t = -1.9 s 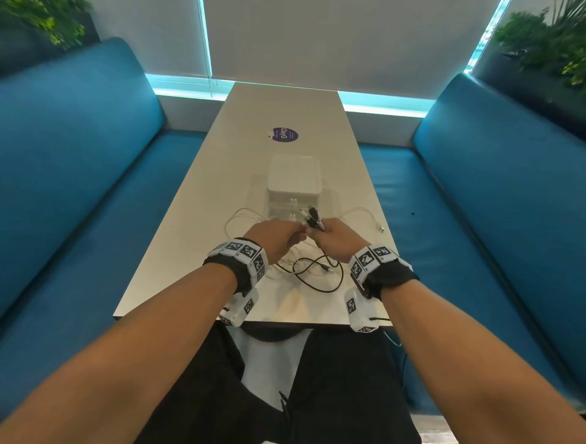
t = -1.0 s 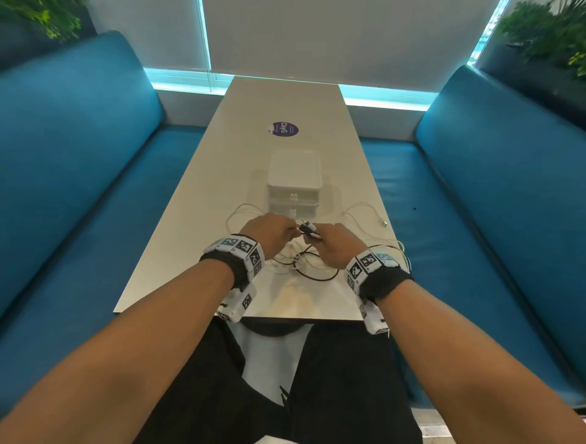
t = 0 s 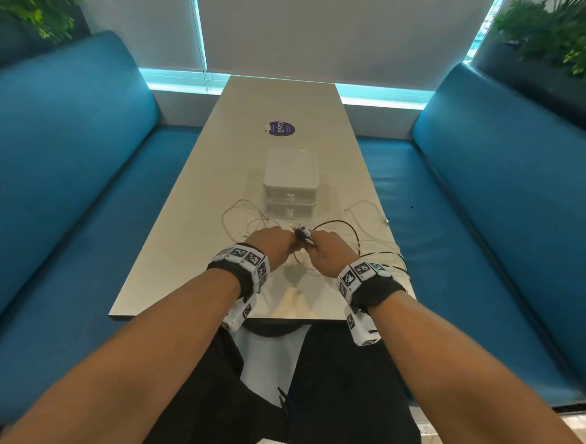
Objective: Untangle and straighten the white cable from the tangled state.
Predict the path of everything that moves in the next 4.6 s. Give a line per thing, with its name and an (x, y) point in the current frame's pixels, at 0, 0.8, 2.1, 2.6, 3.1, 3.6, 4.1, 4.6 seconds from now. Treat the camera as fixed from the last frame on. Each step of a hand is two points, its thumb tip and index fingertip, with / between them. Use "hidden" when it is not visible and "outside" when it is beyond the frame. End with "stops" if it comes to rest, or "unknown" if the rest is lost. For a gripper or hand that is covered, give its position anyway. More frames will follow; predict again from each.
bundle of black and white cables: (341, 233) (356, 232) (355, 230) (356, 232) (356, 226) (358, 221) (370, 236) (368, 242)
thin white cable: (293, 260) (293, 260) (293, 260) (293, 260) (293, 260) (293, 260) (293, 260) (270, 223)
left hand: (298, 242)/(293, 246) (293, 240)/(285, 245) (290, 233)/(280, 237) (295, 237)/(286, 240) (289, 231)/(280, 239) (271, 233)/(263, 243) (254, 238)/(251, 230) (280, 253)/(281, 256)
right hand: (306, 242)/(306, 246) (319, 238)/(320, 241) (323, 238)/(326, 238) (313, 241)/(310, 229) (328, 235)/(324, 222) (350, 223)/(351, 224) (371, 247)/(368, 245) (336, 256)/(340, 261)

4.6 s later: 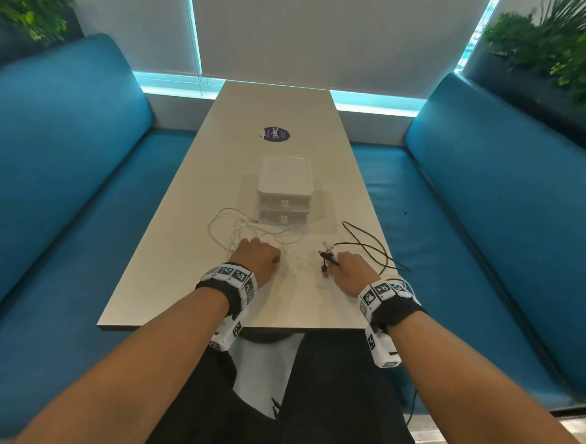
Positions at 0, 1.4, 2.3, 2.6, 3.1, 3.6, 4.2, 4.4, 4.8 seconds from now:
thin white cable: (264, 235) (260, 250) (284, 254) (263, 243) (288, 261) (297, 261) (292, 253) (301, 257) (299, 255)
left hand: (274, 260)/(275, 263) (302, 268)/(292, 276) (285, 252)/(273, 258) (283, 259)/(289, 255) (279, 255)/(273, 264) (283, 259)/(279, 264) (265, 246)/(266, 248) (272, 256)/(275, 257) (283, 255)/(287, 253)
right hand: (330, 263)/(335, 268) (303, 232)/(303, 250) (327, 246)/(322, 249) (297, 241)/(294, 249) (314, 255)/(321, 258) (323, 245)/(323, 243) (337, 256)/(338, 259) (335, 251)/(335, 242) (310, 262)/(303, 264)

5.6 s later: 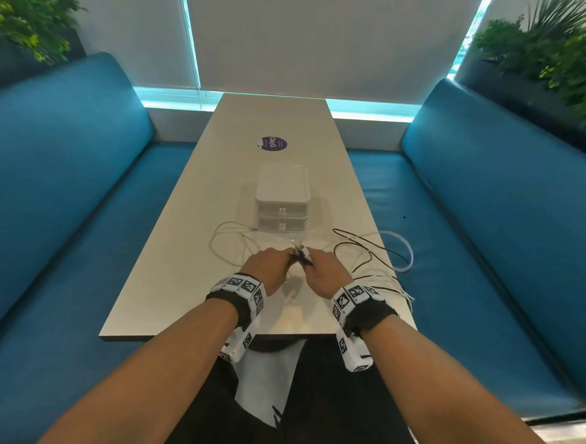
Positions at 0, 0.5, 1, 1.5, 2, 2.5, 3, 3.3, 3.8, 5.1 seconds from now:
bundle of black and white cables: (364, 256) (366, 250) (364, 254) (371, 255) (367, 257) (383, 246) (370, 263) (369, 269) (374, 272) (367, 267)
white charging cable: (228, 240) (228, 240) (228, 240) (228, 240) (228, 240) (228, 240) (228, 240) (228, 240) (258, 261) (285, 297)
left hand: (289, 259)/(292, 257) (268, 260)/(272, 261) (282, 259)/(282, 257) (282, 257)/(285, 257) (293, 263)/(296, 264) (239, 234)/(243, 234) (228, 242)/(239, 230) (240, 231)/(237, 225) (263, 233)/(265, 235) (280, 280)/(282, 285)
right hand: (305, 261)/(301, 263) (334, 259)/(332, 258) (317, 261)/(312, 263) (325, 256)/(326, 251) (305, 266)/(302, 260) (365, 260)/(362, 259) (312, 255)/(315, 258) (307, 260)/(311, 264) (311, 254)/(303, 259) (295, 252)/(293, 262)

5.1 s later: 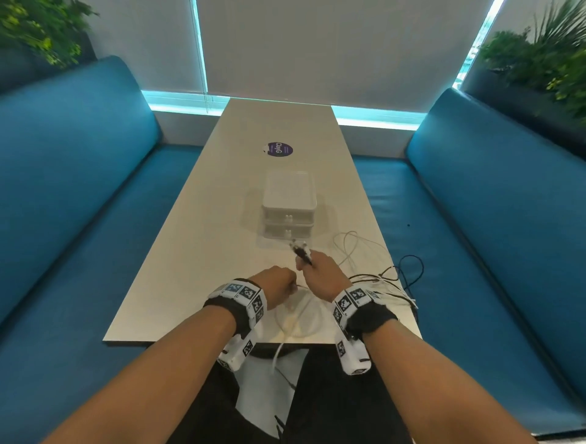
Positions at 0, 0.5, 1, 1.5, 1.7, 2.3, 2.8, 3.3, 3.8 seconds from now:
white charging cable: (297, 309) (311, 289) (290, 267) (300, 273) (302, 278) (294, 273) (296, 270) (298, 269) hidden
left hand: (285, 288)/(288, 293) (289, 265)/(291, 271) (278, 262)/(276, 268) (274, 270)/(276, 279) (290, 275)/(288, 280) (263, 265)/(269, 271) (287, 262)/(283, 266) (285, 272)/(276, 280) (298, 238)/(298, 226)
right hand: (301, 260)/(299, 270) (326, 256)/(319, 254) (306, 265)/(311, 267) (350, 269)/(349, 272) (325, 263)/(323, 264) (336, 271)/(336, 275) (326, 270)/(323, 272) (320, 262)/(321, 257) (313, 266)/(309, 268)

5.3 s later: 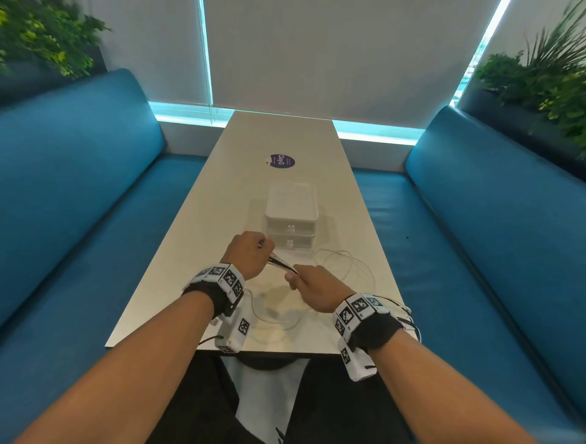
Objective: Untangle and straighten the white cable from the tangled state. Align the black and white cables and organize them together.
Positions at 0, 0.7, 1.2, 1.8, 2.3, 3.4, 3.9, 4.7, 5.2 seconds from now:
bundle of black and white cables: (325, 273) (320, 263) (301, 265) (285, 259) (273, 262) (259, 276) (272, 293) (273, 289) (292, 295)
left hand: (270, 238)/(259, 257) (295, 233)/(272, 264) (292, 224)/(284, 249) (207, 207)/(203, 217) (179, 219)/(188, 225) (155, 240)/(154, 241) (201, 243)/(197, 248) (219, 258)/(208, 271) (260, 226)/(264, 235)
right hand: (288, 272)/(294, 288) (302, 250)/(303, 262) (288, 274)/(299, 280) (343, 299)/(345, 293) (345, 283)/(352, 284) (343, 285)/(349, 274) (330, 296)/(333, 271) (343, 297)/(352, 275) (238, 299)/(256, 247)

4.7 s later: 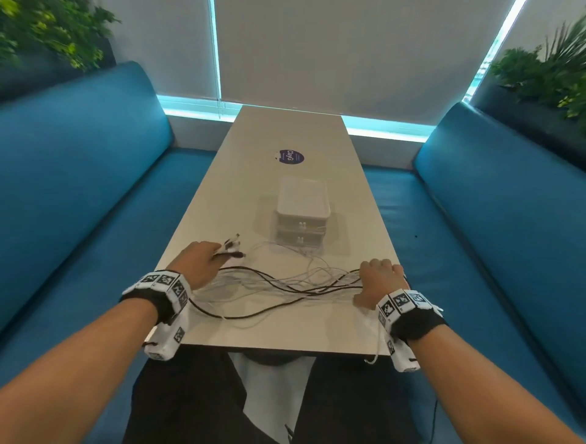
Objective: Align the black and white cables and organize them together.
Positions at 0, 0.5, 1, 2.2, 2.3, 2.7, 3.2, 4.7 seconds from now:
bundle of black and white cables: (284, 287) (305, 293) (271, 271) (272, 271) (273, 273) (279, 271) (295, 275) (288, 276)
left hand: (230, 254)/(220, 267) (273, 222)/(276, 232) (258, 212)/(253, 233) (184, 263)/(181, 270) (180, 264)/(178, 270) (184, 267)/(180, 276) (197, 268)/(194, 274) (198, 263)/(196, 267)
right hand: (355, 296)/(363, 274) (251, 296)/(268, 244) (274, 281)/(276, 284) (347, 278)/(353, 284) (355, 280)/(361, 286) (373, 279)/(371, 277) (389, 282)/(391, 285) (358, 292)/(360, 294)

